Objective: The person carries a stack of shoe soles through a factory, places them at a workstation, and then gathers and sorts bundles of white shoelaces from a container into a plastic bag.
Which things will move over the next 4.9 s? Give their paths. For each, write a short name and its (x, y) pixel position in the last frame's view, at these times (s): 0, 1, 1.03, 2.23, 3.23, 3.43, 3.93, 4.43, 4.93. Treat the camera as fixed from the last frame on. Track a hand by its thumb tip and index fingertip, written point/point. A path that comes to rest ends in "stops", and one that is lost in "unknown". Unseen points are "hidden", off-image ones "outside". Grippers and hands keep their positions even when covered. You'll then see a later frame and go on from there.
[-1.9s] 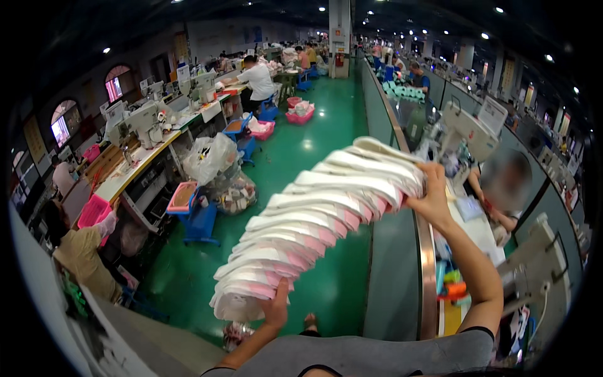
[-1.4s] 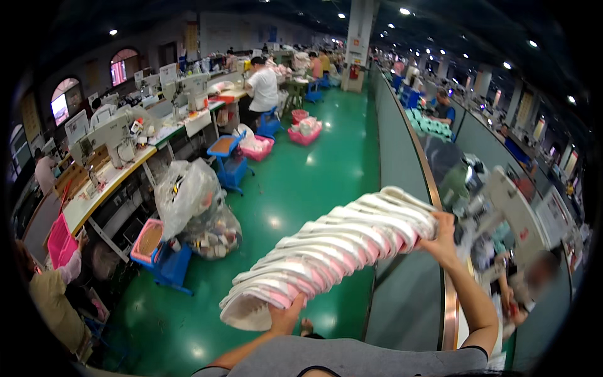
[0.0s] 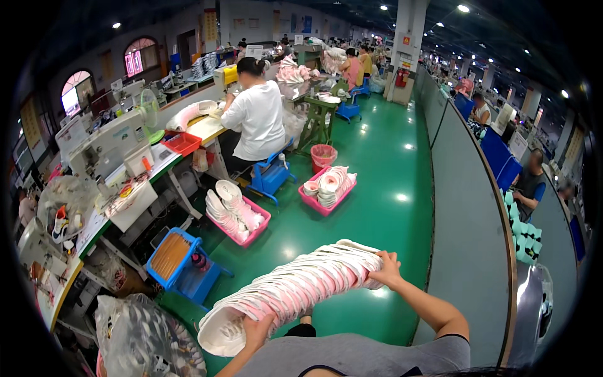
long stack of white and pink shoe uppers: (294, 286) (319, 133) (319, 133) (318, 162) (316, 167) (313, 160) (312, 148) stops
left hand: (273, 316)/(264, 302) (313, 164)/(306, 165) (313, 162)/(306, 164) (323, 196)/(320, 199) (323, 191)/(322, 196) (323, 192)/(322, 196) (318, 203)/(316, 204) (294, 197)/(292, 199) (212, 163)/(205, 166)
right hand: (370, 277)/(378, 255) (352, 152)/(352, 145) (350, 150)/(350, 143) (341, 176)/(338, 171) (342, 172)/(338, 165) (342, 176)/(339, 170) (348, 194)/(347, 194) (330, 189)/(331, 190) (228, 129)/(226, 132)

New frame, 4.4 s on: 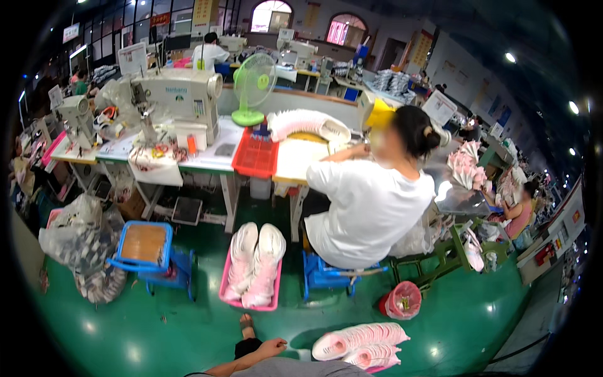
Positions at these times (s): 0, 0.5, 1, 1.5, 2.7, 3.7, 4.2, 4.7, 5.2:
curved stack of white and pink shoe uppers: (307, 123) (307, 123) (307, 123) (303, 118) (277, 124) (274, 118) (240, 65) (383, 178) hidden
left hand: (284, 347)/(284, 342) (243, 220)/(239, 213) (265, 145)/(254, 145) (280, 125)/(267, 126) (256, 157)/(238, 153) (250, 150)/(231, 146) (191, 164)/(166, 159) (242, 262)/(216, 215) outside
right hand: (343, 363)/(344, 363) (295, 202)/(295, 201) (316, 130)/(326, 134) (312, 123)/(317, 123) (316, 133)/(320, 130) (288, 120)/(286, 123) (252, 78)/(254, 73) (418, 252)/(447, 227) unknown

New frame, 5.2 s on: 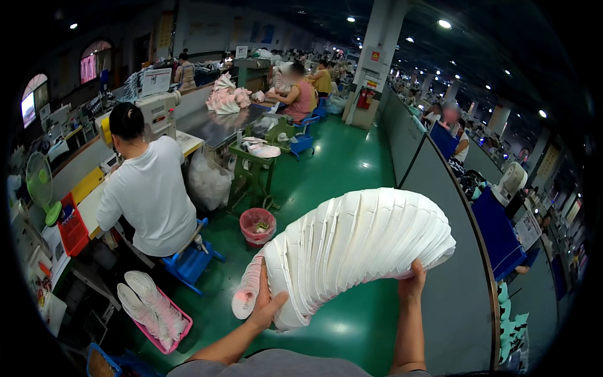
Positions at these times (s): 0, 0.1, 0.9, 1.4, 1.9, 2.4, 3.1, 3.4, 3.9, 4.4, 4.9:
curved stack of white and pink shoe uppers: (353, 240) (378, 237) (437, 197) (397, 140) (395, 125) (365, 102) (349, 89) (336, 83) (329, 75) (313, 66) (305, 66)
left hand: (287, 295)/(266, 263) (316, 287)/(299, 257) (409, 203)/(399, 194) (384, 153)/(371, 148) (381, 131)/(373, 129) (360, 110)/(351, 109) (345, 96)/(338, 96) (337, 92)/(330, 92) (329, 85)/(324, 86) (317, 76)/(312, 76) (309, 73)/(305, 75)
right hand: (415, 262)/(417, 243) (430, 258)/(431, 240) (461, 212)/(464, 212) (415, 146)/(417, 146) (409, 128)/(411, 129) (377, 103)/(378, 103) (357, 89)/(357, 89) (344, 83)/(342, 82) (335, 73)/(334, 73) (318, 61)/(316, 61) (308, 60)/(306, 60)

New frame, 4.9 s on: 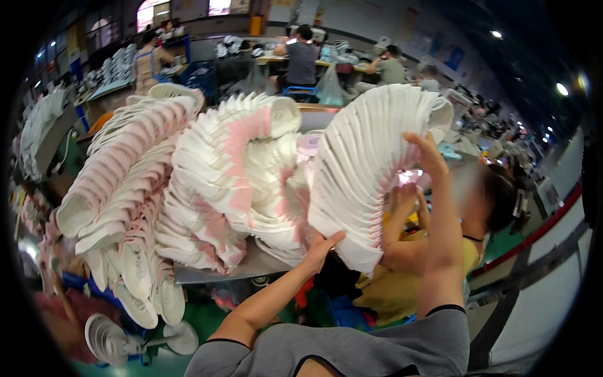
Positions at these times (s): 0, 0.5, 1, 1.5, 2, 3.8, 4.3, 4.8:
curved stack of white and pink shoe uppers: (363, 165) (341, 134) (347, 165) (328, 194) (325, 197) hidden hidden hidden
left hand: (341, 234)/(330, 217) (331, 186)/(302, 173) (345, 210)/(328, 207) (331, 227)/(312, 228) (328, 241)/(318, 244) unknown
right hand: (406, 133)/(403, 124) (396, 97)/(385, 95) (366, 136)/(360, 140) (342, 163)/(337, 167) (341, 166)/(346, 168) unknown

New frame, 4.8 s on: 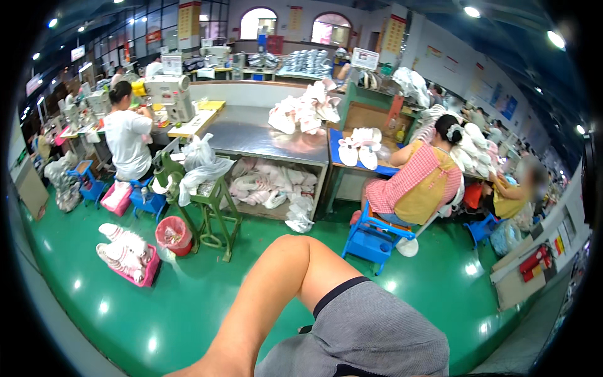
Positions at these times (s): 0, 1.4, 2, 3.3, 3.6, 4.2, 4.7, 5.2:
short stack of white and pink shoe uppers: (367, 138) (367, 138) (359, 140) (317, 114) (273, 127) (141, 257) (75, 296) (48, 257)
left hand: (161, 334)/(152, 332) (285, 182)/(286, 182) (335, 136)/(334, 138) (323, 114)/(315, 101) (292, 116)/(275, 99) (119, 263)/(117, 261) (63, 308)/(63, 298) (36, 262)/(42, 256)
right hand: outside (306, 173)/(307, 176) (359, 135)/(363, 135) (333, 110)/(330, 112) (287, 121)/(275, 123) (147, 238)/(144, 250) (74, 289)/(67, 283) (49, 255)/(48, 248)

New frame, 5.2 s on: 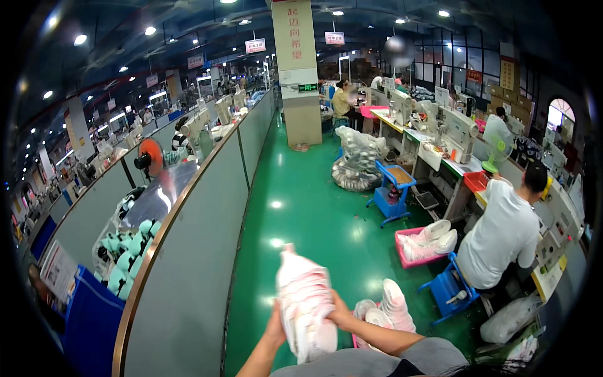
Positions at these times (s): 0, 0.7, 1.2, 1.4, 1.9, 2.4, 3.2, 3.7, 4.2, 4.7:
short stack of white and pink shoe uppers: (306, 303) (261, 159) (281, 134) (270, 124) (281, 114) (271, 110) (266, 106) (273, 102) (282, 100) (292, 98)
left hand: (272, 302)/(294, 296) (223, 281)/(221, 288) (249, 184)/(248, 187) (245, 189)/(244, 193) (253, 161)/(253, 163) (255, 144)/(254, 146) (263, 124)/(262, 126) (267, 116)/(267, 117) (273, 116)/(272, 118) (280, 112)/(280, 113)
right hand: (313, 315)/(318, 293) (274, 174)/(279, 168) (294, 144)/(299, 143) (279, 134)/(281, 134) (290, 122)/(294, 121) (276, 118)/(277, 118) (270, 112)/(274, 113) (278, 107)/(281, 108) (287, 106)/(290, 106) (296, 103)/(298, 104)

